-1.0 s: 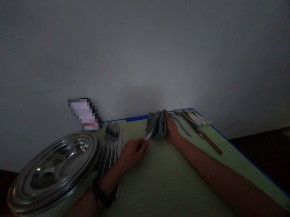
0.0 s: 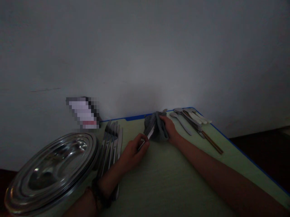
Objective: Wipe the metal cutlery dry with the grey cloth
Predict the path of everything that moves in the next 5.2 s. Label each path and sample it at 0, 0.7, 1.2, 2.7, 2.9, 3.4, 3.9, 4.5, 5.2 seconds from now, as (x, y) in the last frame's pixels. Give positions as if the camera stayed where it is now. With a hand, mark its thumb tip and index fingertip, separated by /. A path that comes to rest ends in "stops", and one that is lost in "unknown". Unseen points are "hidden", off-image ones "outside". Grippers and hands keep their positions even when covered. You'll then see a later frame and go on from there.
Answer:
grey cloth: (159, 123) (162, 123) (159, 120) (160, 121) (156, 123) (152, 123) (152, 123) (152, 124) (149, 124)
metal table knife: (150, 134) (149, 131) (144, 127) (157, 132) (154, 130) (153, 129) (153, 129) (153, 130) (151, 131)
left hand: (148, 143)/(148, 144) (146, 139)/(145, 140) (143, 137)/(142, 138) (154, 148)/(154, 141) (153, 143)/(150, 140) (152, 141)/(151, 146) (151, 140)/(150, 145) (151, 144)/(148, 150) (148, 148)/(151, 145)

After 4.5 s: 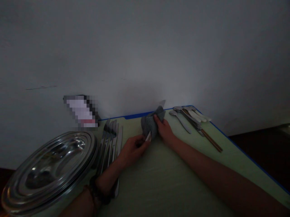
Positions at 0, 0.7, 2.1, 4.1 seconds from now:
grey cloth: (151, 122) (148, 123) (145, 125) (157, 115)
metal table knife: (152, 128) (150, 129) (144, 131) (151, 133)
left hand: (150, 143)/(147, 148) (147, 146)/(150, 143) (140, 138)/(141, 137) (148, 143)/(146, 149)
right hand: (154, 116)/(151, 118) (150, 118)/(147, 120) (146, 121)/(143, 123) (161, 109)/(156, 111)

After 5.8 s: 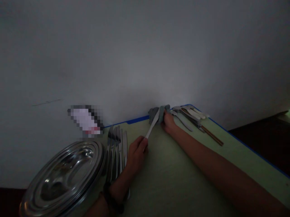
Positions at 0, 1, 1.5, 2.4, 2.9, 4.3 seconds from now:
grey cloth: (159, 115) (151, 136) (152, 134) (151, 136) (152, 134) (159, 130)
metal table knife: (151, 128) (176, 132) (179, 127) (184, 130) stops
metal table knife: (125, 153) (125, 153) (125, 153) (125, 153) (139, 147) (155, 131)
left hand: (147, 138)/(145, 146) (161, 151)/(160, 142) (160, 150)/(158, 143) (149, 144)/(148, 140) (136, 154)/(140, 149) (150, 140)/(154, 140)
right hand: (162, 108)/(159, 110) (169, 128)/(169, 130) (177, 127)/(175, 127) (153, 133)/(147, 128) (154, 130)/(151, 128) (164, 124)/(164, 126)

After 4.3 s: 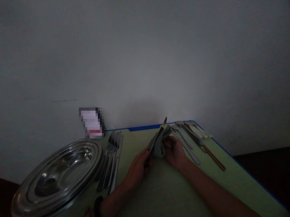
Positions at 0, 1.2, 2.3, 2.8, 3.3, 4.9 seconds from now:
grey cloth: (159, 142) (155, 140) (149, 142) (153, 129) (146, 137) hidden
metal table knife: (155, 142) (159, 141) (156, 141) (154, 145) (153, 151) (160, 147)
left hand: (150, 151)/(154, 151) (160, 157)/(160, 164) (155, 150)/(156, 161) (157, 155)/(157, 162) (158, 155)/(158, 159) (158, 159)/(158, 164)
right hand: (165, 136)/(165, 138) (162, 134)/(157, 138) (153, 139)/(151, 140) (156, 122)/(152, 124) (151, 129)/(149, 133) unknown

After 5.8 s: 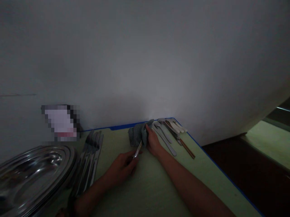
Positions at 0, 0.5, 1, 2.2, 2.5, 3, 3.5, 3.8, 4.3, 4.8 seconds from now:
grey cloth: (140, 134) (138, 135) hidden (138, 135) (140, 135) (138, 134) (140, 130) (144, 129) (142, 131) (139, 133)
metal table knife: (139, 148) (138, 150) (138, 151) (137, 147) (140, 149) (139, 139) (138, 136) (141, 147) (139, 149) (138, 149)
left hand: (139, 158)/(143, 154) (139, 158)/(143, 154) (139, 158)/(143, 155) (136, 156)/(135, 153) (135, 168)/(139, 168) (134, 157)/(138, 160) (134, 156)/(137, 160) (135, 167)/(139, 173) (134, 169)/(138, 175) (132, 171)/(136, 179)

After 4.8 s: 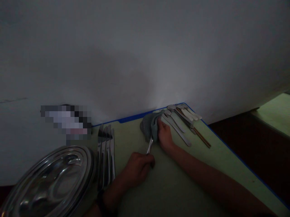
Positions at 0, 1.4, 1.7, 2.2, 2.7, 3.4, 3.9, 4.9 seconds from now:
grey cloth: (150, 126) (143, 131) (144, 129) (147, 111) (145, 121) (144, 116) (146, 120) (149, 130)
metal table knife: (151, 142) (149, 134) (149, 133) (148, 132) (147, 133) (146, 133) (147, 130) (153, 141)
left hand: (148, 164)/(153, 170) (152, 148)/(151, 159) (151, 146)/(152, 156) (150, 147)/(151, 156) (148, 146)/(149, 154) (148, 146)/(148, 154) (149, 146)/(148, 154) (149, 157)/(148, 160)
right hand: (158, 120)/(154, 127) (144, 128)/(142, 127) (149, 120)/(145, 128) (151, 101)/(150, 110) (148, 111)/(146, 120) (146, 108)/(144, 114) unknown

